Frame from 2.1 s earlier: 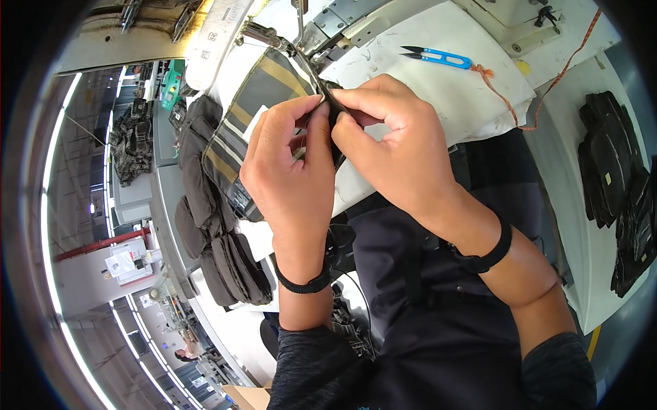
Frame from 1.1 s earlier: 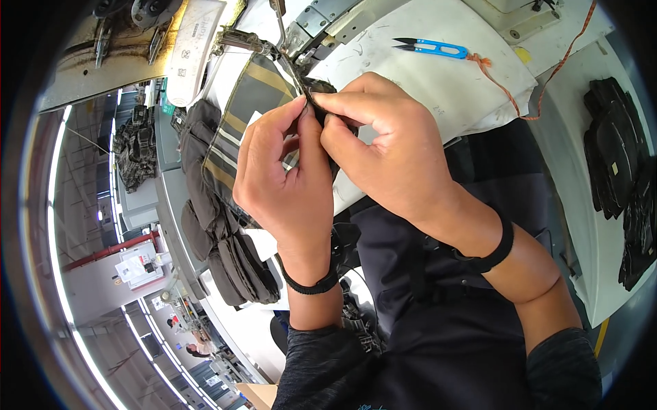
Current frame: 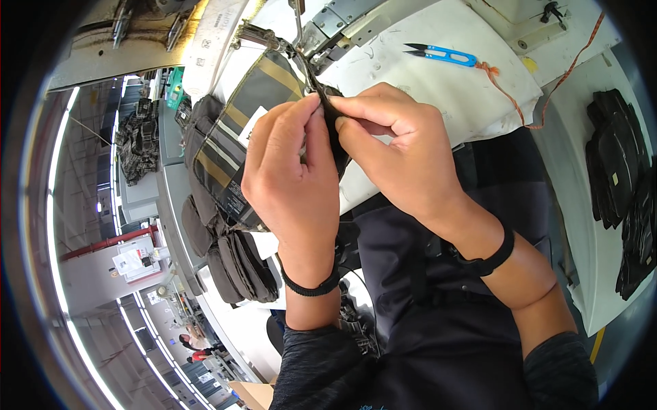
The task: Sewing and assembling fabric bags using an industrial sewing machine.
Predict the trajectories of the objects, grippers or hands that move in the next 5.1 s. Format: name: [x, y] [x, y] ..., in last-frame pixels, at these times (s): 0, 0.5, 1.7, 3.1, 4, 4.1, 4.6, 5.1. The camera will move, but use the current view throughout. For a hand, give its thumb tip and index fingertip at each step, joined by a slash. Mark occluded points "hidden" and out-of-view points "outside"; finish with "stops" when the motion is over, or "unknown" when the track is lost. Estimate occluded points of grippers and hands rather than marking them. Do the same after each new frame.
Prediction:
olive plaid fabric pouch with white label: [251, 128] [242, 150] [239, 140] [253, 105] [297, 124] [296, 129] stops
left hand: [313, 111]/[311, 101] [329, 136]/[318, 100] [313, 101]/[305, 75] [296, 93]/[292, 72] [285, 87]/[280, 72] [279, 87]/[275, 76] [286, 89]/[281, 78] [286, 90]/[280, 77]
right hand: [343, 124]/[331, 104] [349, 125]/[334, 101] [334, 96]/[324, 76] [324, 97]/[317, 83] [320, 114]/[315, 91] [323, 112]/[315, 88] [319, 113]/[307, 92] [323, 113]/[311, 88]

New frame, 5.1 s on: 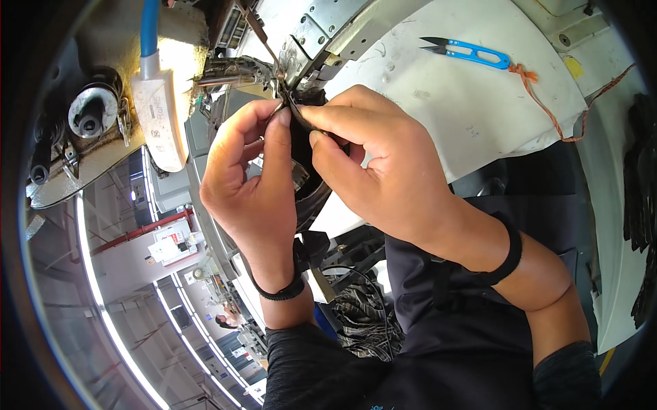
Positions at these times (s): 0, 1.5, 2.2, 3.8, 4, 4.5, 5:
olive plaid fabric pouch with white label: [298, 164] [297, 166] [230, 177] [280, 171] [285, 170] [305, 165] [290, 155]
left hand: [279, 116]/[271, 102] [278, 117]/[272, 103] [313, 149]/[290, 106] [263, 119]/[278, 92] [266, 118]/[281, 92] [284, 112]/[285, 90] [290, 113]/[287, 94]
right hand: [322, 141]/[306, 113] [315, 150]/[305, 126] [331, 135]/[317, 114] [347, 128]/[326, 94] [353, 128]/[332, 96] [344, 113]/[328, 88] [342, 113]/[325, 95]

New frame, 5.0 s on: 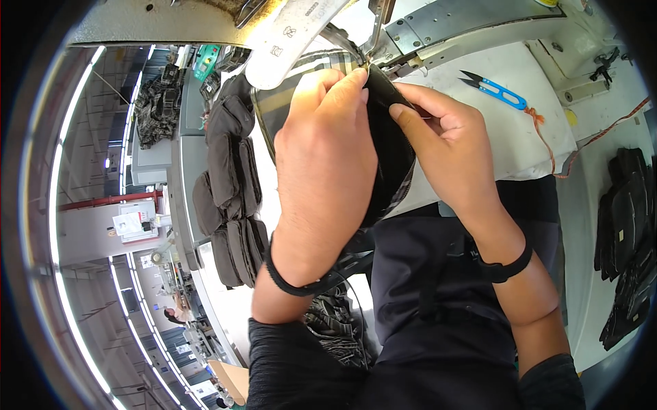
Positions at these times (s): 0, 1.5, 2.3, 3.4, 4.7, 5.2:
olive plaid fabric pouch with white label: [339, 133] [330, 126] [293, 80] [317, 92] [323, 86] [337, 98]
left hand: [362, 93]/[361, 76] [406, 170]/[402, 141] [382, 93]/[375, 72] [354, 121]/[375, 98] [351, 85]/[355, 73] [318, 95]/[348, 71]
right hand: [395, 110]/[382, 91] [425, 169]/[407, 141] [394, 95]/[385, 82] [393, 125]/[386, 100] [375, 95]/[378, 88] [362, 107]/[374, 85]

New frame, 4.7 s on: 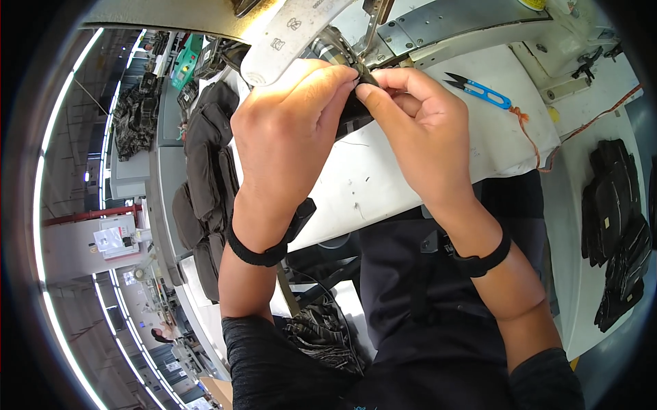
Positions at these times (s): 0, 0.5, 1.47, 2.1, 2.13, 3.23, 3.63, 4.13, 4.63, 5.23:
olive plaid fabric pouch with white label: [313, 87] [328, 100] [303, 126] [322, 137] [322, 137] [283, 121] [282, 121] [275, 125] [309, 106] [301, 92]
left hand: [342, 86]/[347, 73] [308, 96]/[341, 72] [350, 89]/[352, 78] [321, 105]/[331, 77] [317, 105]/[328, 78] [350, 112]/[355, 96] [359, 99]/[360, 83] [358, 94]/[356, 77] [343, 132]/[364, 103] [350, 105]/[358, 87]
right hand: [366, 96]/[368, 90] [353, 109]/[364, 86] [370, 100]/[367, 85] [376, 129]/[369, 96] [376, 130]/[369, 94] [377, 133]/[361, 108] [383, 120]/[364, 96] [381, 113]/[364, 97] [388, 134]/[385, 110] [381, 103]/[371, 91]

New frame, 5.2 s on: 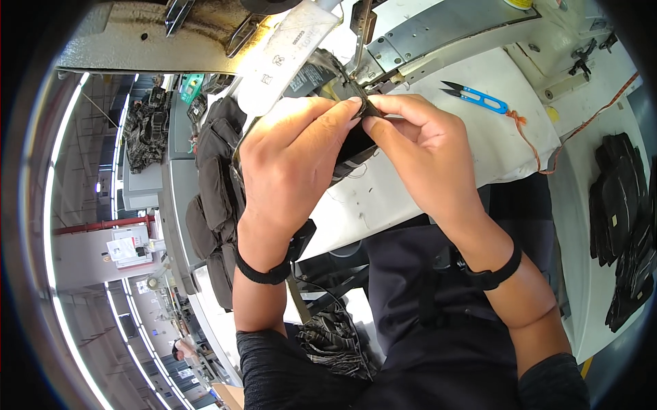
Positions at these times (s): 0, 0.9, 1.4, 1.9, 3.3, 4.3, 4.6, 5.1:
olive plaid fabric pouch with white label: [298, 113] [315, 129] [306, 131] [322, 153] [336, 141] [334, 175] stops
left hand: [345, 123]/[350, 105] [316, 120]/[338, 94] [325, 114]/[340, 91] [341, 106]/[333, 93] [360, 172]/[361, 149] [315, 206]/[303, 171] [312, 206]/[309, 180] [320, 205]/[316, 179]
right hand: [374, 118]/[364, 107] [354, 122]/[351, 107] [354, 115]/[354, 103] [358, 111]/[358, 106] [362, 134]/[379, 124] [368, 160]/[363, 140] [361, 157]/[351, 160] [371, 174]/[369, 163]

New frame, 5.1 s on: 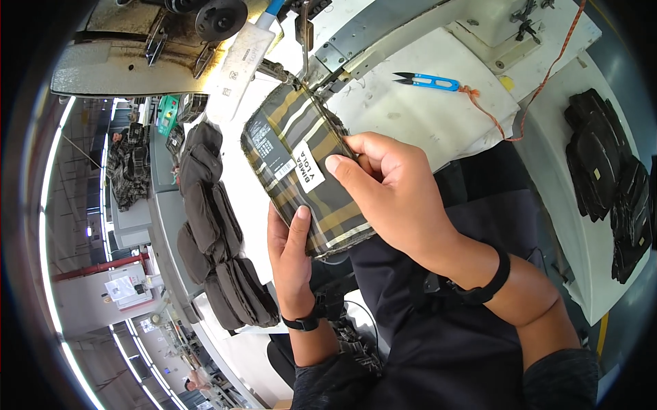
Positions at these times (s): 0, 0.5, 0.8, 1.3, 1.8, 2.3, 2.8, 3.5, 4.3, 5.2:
olive plaid fabric pouch with white label: [308, 172] [311, 171] [313, 170] [314, 166] [314, 166] [314, 166] [315, 168] [311, 173] [276, 177] [319, 163]
left hand: [298, 206]/[291, 184] [308, 206]/[302, 182] [311, 205]/[304, 179] [311, 201]/[300, 176] [309, 200]/[304, 174] [314, 201]/[304, 175] [311, 202]/[305, 176] [270, 217]/[291, 184] [286, 217]/[312, 194] [287, 202]/[304, 176]
right hand: [336, 166]/[334, 157] [339, 162]/[342, 151] [330, 141]/[340, 139] [314, 93]/[327, 99] [309, 100]/[324, 112] [336, 137]/[344, 139] [347, 157]/[361, 162] [349, 158]/[344, 162] [300, 205]/[307, 159] [350, 151]/[345, 150]

